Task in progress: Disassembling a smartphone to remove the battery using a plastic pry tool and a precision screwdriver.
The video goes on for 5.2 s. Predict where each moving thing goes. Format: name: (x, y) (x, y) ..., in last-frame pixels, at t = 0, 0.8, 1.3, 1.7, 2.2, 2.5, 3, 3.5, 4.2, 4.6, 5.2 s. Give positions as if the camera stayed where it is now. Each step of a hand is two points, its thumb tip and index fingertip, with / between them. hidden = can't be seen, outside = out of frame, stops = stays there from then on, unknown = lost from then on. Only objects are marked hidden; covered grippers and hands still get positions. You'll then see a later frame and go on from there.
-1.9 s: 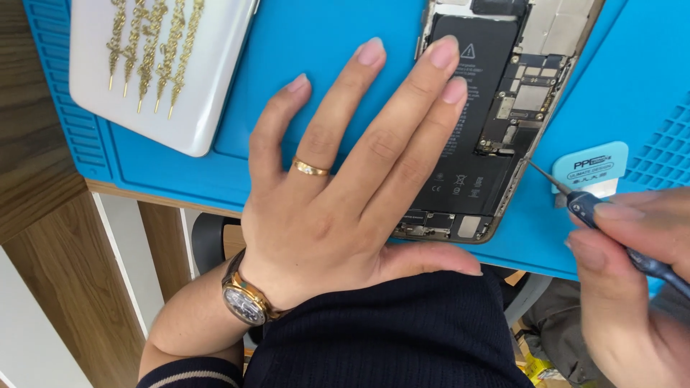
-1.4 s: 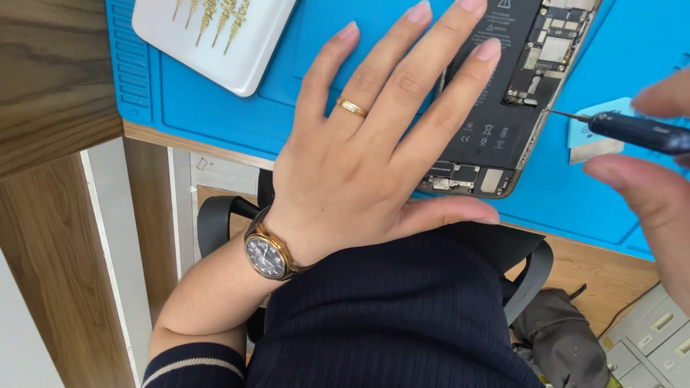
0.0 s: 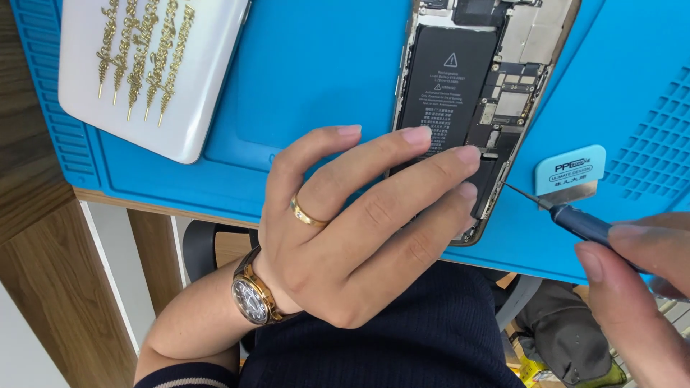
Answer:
blue precision screwdriver: (598, 230) (593, 229) (589, 236) (588, 234) (590, 230) (586, 236) (591, 232) (579, 252) (565, 278) (539, 261) (590, 297)
opened smartphone with black battery: (474, 102) (469, 89) (472, 87) (469, 81) (475, 91) (478, 95) (481, 89) (480, 93) (477, 96) (479, 93) (469, 102)
left hand: (471, 207)/(473, 193) (496, 203)/(512, 155) (509, 185)/(516, 150) (503, 177)/(516, 146) (496, 173)/(493, 186) (492, 212)/(478, 213) (475, 205)/(468, 213) (483, 196)/(480, 208) (470, 201)/(469, 208) (454, 202)/(460, 222) (551, 244)/(550, 246)
right hand: (587, 292)/(611, 222) (585, 297)/(606, 222) (584, 312)/(602, 229) (604, 325)/(610, 235) (567, 276)/(595, 235) (568, 279)/(562, 204) (598, 281)/(578, 239) unknown

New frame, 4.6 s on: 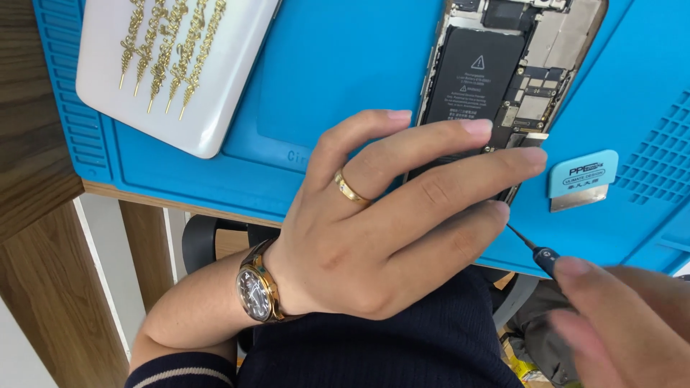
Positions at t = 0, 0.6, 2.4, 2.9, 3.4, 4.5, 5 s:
blue precision screwdriver: (552, 262) (629, 305) (686, 266) (664, 252) (643, 252) (627, 272) (632, 244)
opened smartphone with black battery: (499, 99) (487, 107) (484, 140) (511, 86) (520, 96) outside (546, 116)
thin metal bracket strip: (514, 191) (514, 191) (514, 191) (514, 191) (530, 184) hidden hidden
left hand: (497, 202)/(496, 222) (580, 243)/(577, 246) unknown
right hand: (540, 344)/(547, 253) (602, 357)/(598, 301) (639, 312)/(653, 284) (631, 275)/(659, 251) (612, 282)/(643, 249) (609, 297)/(613, 254) (621, 231)/(623, 251)

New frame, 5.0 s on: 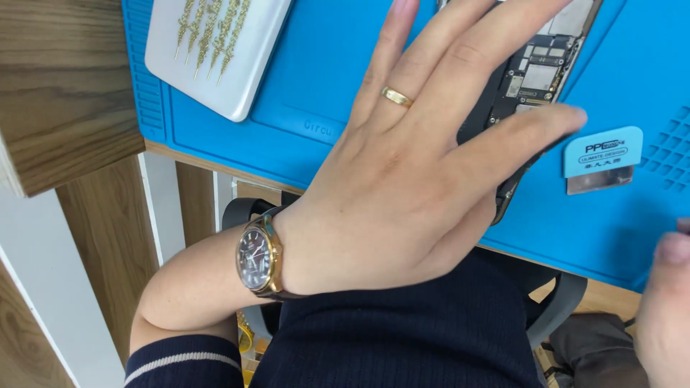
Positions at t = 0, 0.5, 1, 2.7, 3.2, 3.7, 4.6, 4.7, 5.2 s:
blue precision screwdriver: (666, 241) (650, 147) stops
opened smartphone with black battery: (523, 81) (426, 47) (426, 47) (483, 28) (522, 24) (501, 19) (470, 29) stops
metal tweezers: hidden hidden hidden hidden (610, 343) (625, 311) (510, 225) (507, 220) (490, 231)
black flex cable: (535, 129) (535, 129) (543, 237) (507, 253) (517, 241) (504, 227) hidden hidden hidden
left hand: (477, 136)/(568, 126) (326, 218)/(360, 98) (390, 190)/(417, 152) (486, 209)/(513, 199) (498, 202)/(528, 190) (485, 217)/(507, 182) (479, 192)/(468, 170) (465, 183)/(479, 176) (441, 164)/(480, 151)
right hand: (649, 226)/(656, 251) (581, 208)/(616, 155) (563, 243)/(555, 238) unknown

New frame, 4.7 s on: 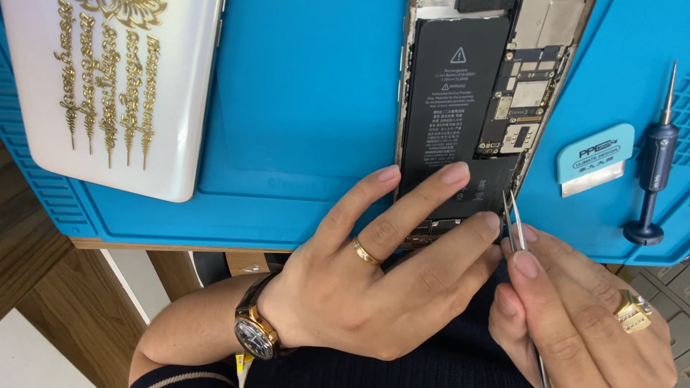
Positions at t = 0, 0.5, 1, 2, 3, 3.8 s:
metal tweezers: (525, 269) (514, 295) (553, 314) (522, 306) (526, 302) (528, 293)
left hand: (491, 273)/(498, 248) (462, 261)/(496, 223) (463, 272)/(502, 224) (462, 267)/(493, 221) (457, 270)/(494, 218) (460, 255)/(485, 223)
right hand: (507, 286)/(511, 248) (497, 281)/(499, 253) (537, 286)/(545, 253) (508, 278)/(514, 250) (519, 275)/(525, 252) (517, 278)/(526, 248)

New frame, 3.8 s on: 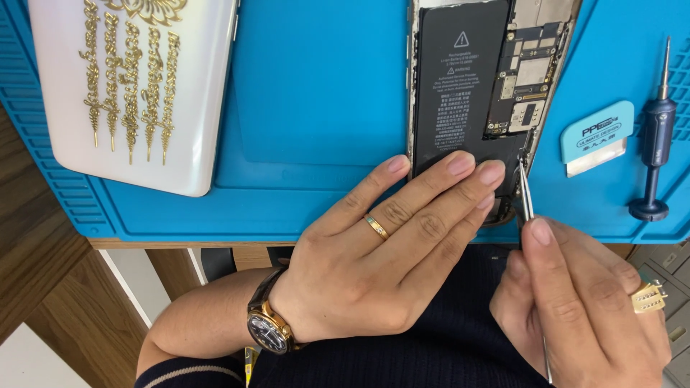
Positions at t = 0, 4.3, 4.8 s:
opened smartphone with black battery: (482, 92) (463, 115) (442, 122)
black flex cable: hidden (594, 297) (579, 302)
left hand: (470, 223)/(492, 193) (565, 263)/(565, 256) (517, 248)/(557, 242)

